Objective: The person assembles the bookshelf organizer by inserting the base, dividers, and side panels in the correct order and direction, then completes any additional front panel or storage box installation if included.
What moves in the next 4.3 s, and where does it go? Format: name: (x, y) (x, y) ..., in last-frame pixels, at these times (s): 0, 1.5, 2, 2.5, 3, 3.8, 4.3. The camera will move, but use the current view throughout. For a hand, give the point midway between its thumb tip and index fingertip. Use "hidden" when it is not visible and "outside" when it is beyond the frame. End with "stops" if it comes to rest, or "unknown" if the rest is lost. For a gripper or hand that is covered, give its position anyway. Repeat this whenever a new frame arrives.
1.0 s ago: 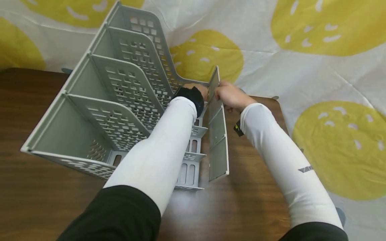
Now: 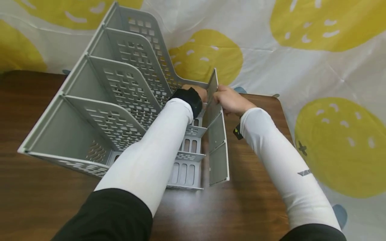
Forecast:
left hand: (197, 108) (199, 104) (199, 105) (198, 105) (198, 105) (199, 105) (199, 100)

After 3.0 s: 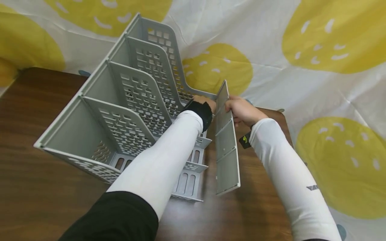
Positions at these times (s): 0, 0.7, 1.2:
long gray front panel: (226, 139) (219, 141) (216, 140)

